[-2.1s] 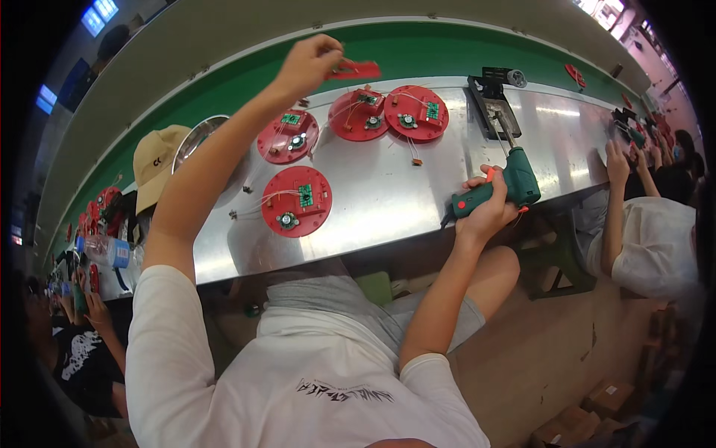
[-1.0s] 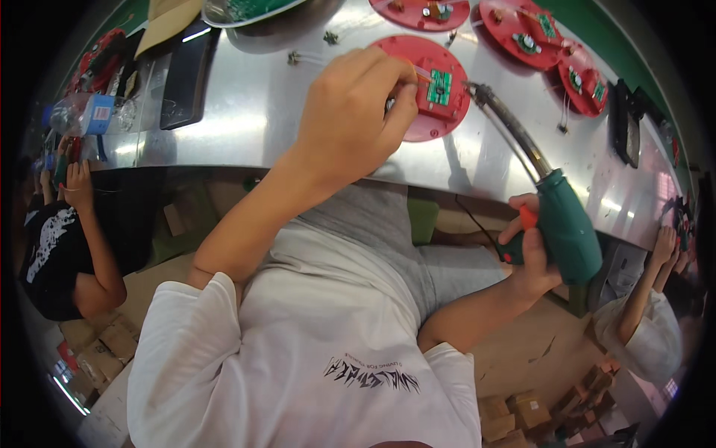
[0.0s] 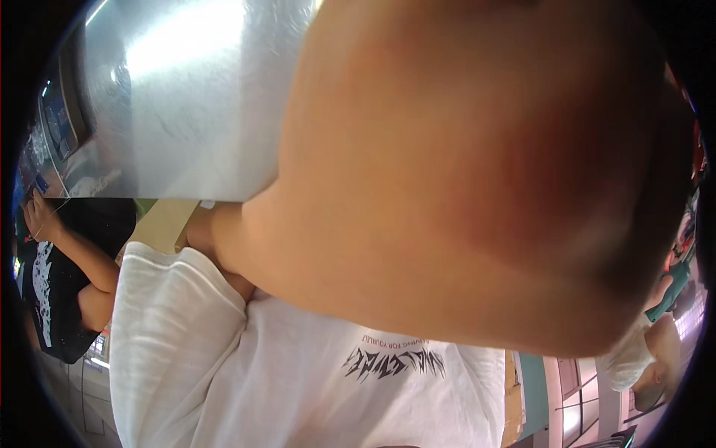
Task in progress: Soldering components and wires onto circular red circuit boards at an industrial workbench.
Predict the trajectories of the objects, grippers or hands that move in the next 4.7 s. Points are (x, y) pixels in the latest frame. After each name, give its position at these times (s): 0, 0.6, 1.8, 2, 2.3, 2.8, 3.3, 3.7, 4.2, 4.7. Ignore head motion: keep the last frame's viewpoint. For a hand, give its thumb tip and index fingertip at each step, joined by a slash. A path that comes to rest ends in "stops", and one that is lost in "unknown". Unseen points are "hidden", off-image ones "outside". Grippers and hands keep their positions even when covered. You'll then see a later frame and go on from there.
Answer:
green soldering gun: (669, 293) (642, 294) (610, 295) (594, 301) (600, 319) (590, 343) (606, 334) (607, 331) (612, 327) (618, 318)
red disc with circuit board: (563, 62) (547, 47) (590, 73) (583, 68) (587, 75) (583, 73) (598, 92) (608, 132) (614, 128) (615, 123)
left hand: (421, 26)/(428, 8) (531, 72)/(548, 69) (571, 65)/(598, 70) (564, 63)/(591, 63) (576, 71)/(600, 70) (568, 73)/(588, 70) (585, 83)/(625, 87) (606, 134)/(647, 135) (612, 121)/(649, 130) (611, 123)/(646, 127)
right hand: (663, 284)/(669, 253) (650, 292)/(652, 254) (582, 290)/(640, 264) (560, 298)/(625, 267) (574, 327)/(629, 274) (545, 333)/(621, 318) (583, 338)/(648, 309) (582, 322)/(641, 308) (588, 335)/(646, 299) (593, 328)/(650, 283)

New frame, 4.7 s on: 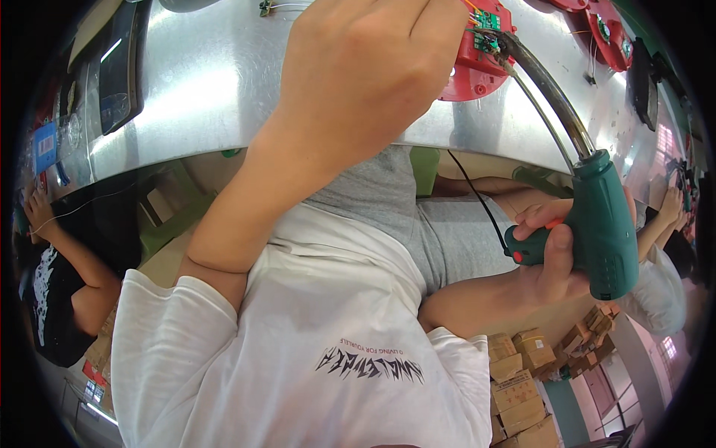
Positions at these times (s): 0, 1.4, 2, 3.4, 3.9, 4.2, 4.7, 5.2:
green soldering gun: (601, 222) (652, 200) hidden (617, 270) (579, 263) (578, 248) (581, 238) (609, 251)
left hand: (443, 34)/(456, 17) (469, 58)/(468, 32) (468, 48)/(466, 24) (420, 45)/(447, 27) (428, 48)/(454, 33) (423, 49)/(453, 30) (421, 55)/(446, 35) (428, 50)/(450, 34)
right hand: (569, 228)/(623, 183) (640, 194)/(652, 170) (637, 270)/(697, 211) (590, 271)/(626, 225) (555, 294)/(606, 236) (555, 277)/(606, 218) (559, 253)/(604, 203) (584, 259)/(625, 213)

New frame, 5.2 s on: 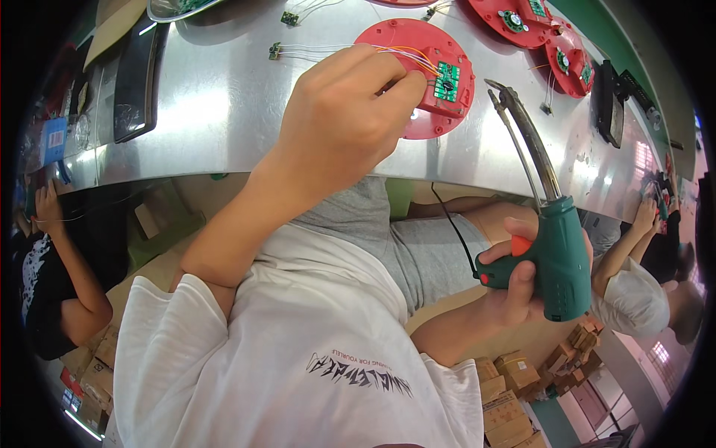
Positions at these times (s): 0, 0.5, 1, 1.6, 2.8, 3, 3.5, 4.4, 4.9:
green soldering gun: (560, 254) (533, 238) (534, 238) (594, 221) (576, 169) (577, 174) (583, 178) (583, 174) (585, 164)
red disc with circuit board: hidden hidden hidden hidden hidden hidden hidden (408, 113) (419, 91)
left hand: (398, 93)/(415, 80) (400, 92)/(418, 79) (400, 95)/(418, 82) (403, 97)/(415, 88) outside unknown
right hand: (533, 262)/(577, 221) (507, 249)/(546, 205) (498, 247)/(544, 201) (572, 224)/(589, 178) (563, 161)/(569, 140) (559, 165)/(568, 145) (569, 172)/(570, 150) (574, 166)/(566, 146) (576, 159)/(563, 139)

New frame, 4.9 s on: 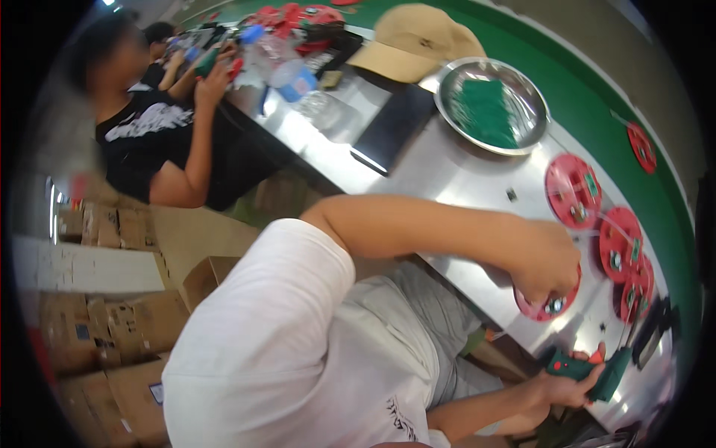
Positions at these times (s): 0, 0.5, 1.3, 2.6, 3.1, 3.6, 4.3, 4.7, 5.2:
green soldering gun: (607, 373) (611, 368) (600, 380) (591, 384) (593, 392) (595, 399) (600, 392) (602, 389) (602, 384)
red disc with circuit board: (547, 287) (556, 283) (555, 274) (565, 275) (578, 270) (567, 266) (546, 245) stops
left hand: (536, 294)/(542, 292) (546, 288)/(550, 288) (539, 285)/(550, 285) (547, 288)/(566, 283) (569, 270)/(576, 265) (551, 274)/(555, 266) (503, 110)/(495, 107) (499, 107)/(492, 104) (496, 81)/(499, 80)
right hand: (604, 367)/(604, 351) (603, 370)/(605, 361) (591, 376)/(603, 359) (578, 375)/(585, 373) (554, 336)/(552, 315) (592, 389)/(598, 373) (592, 379)/(601, 366) (592, 381)/(601, 358) (593, 378)/(602, 357)

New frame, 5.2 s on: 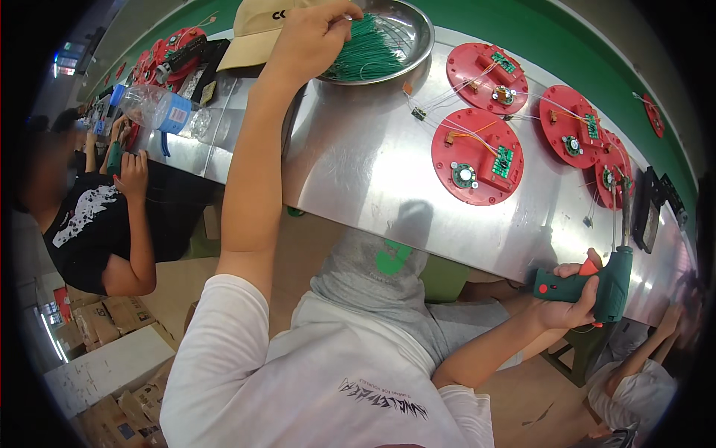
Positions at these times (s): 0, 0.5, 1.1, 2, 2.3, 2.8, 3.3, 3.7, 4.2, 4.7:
green soldering gun: (611, 283) (609, 280) (612, 282) (605, 271) (608, 272) (597, 282) (603, 288) (603, 282) (603, 273) (607, 269)
red disc with circuit board: outside outside outside outside outside outside outside outside (481, 76) (485, 77)
left hand: (350, 19)/(355, 16) (369, 41)/(368, 32) (375, 44)/(370, 42) (373, 34)/(376, 31) (393, 33)/(392, 29) (405, 18)/(416, 14) outside outside (487, 59)/(436, 38) (452, 51)/(431, 35)
right hand: (597, 281)/(599, 254) (597, 280)/(608, 253) (598, 280)/(608, 253) (591, 266)/(600, 246) (598, 266)/(598, 246) (582, 277)/(599, 256) (584, 285)/(596, 265) (585, 279)/(603, 258) (591, 264)/(609, 256) (593, 259)/(613, 252)

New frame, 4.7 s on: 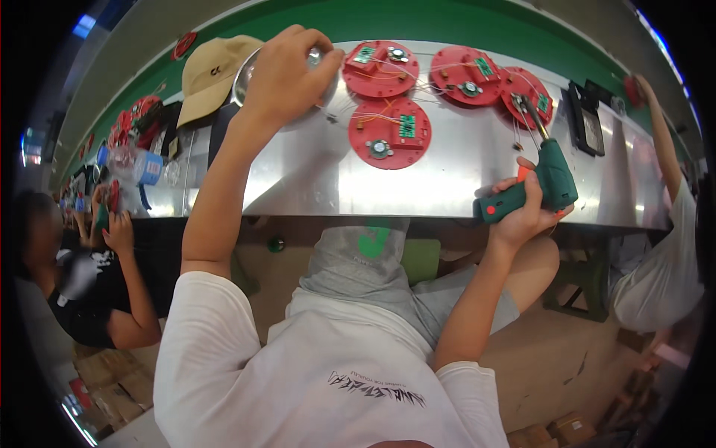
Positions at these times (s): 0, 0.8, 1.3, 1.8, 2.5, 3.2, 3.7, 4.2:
green soldering gun: (553, 176) (557, 165) (562, 165) (559, 174) (553, 176) (556, 176) (557, 181) (565, 173)
left hand: (338, 55)/(323, 50) (281, 134)/(273, 160) (282, 132)/(275, 154) (272, 138)/(264, 166) (268, 134)/(257, 162) (281, 140)/(270, 162) (313, 147)/(305, 162) (333, 158)/(329, 163)
right hand: (533, 171)/(554, 160) (541, 161)/(548, 148) (548, 164)/(548, 147) (538, 173)/(547, 151) (533, 173)/(545, 153) (535, 174)/(553, 157) (542, 177)/(562, 165) (552, 170)/(558, 160)

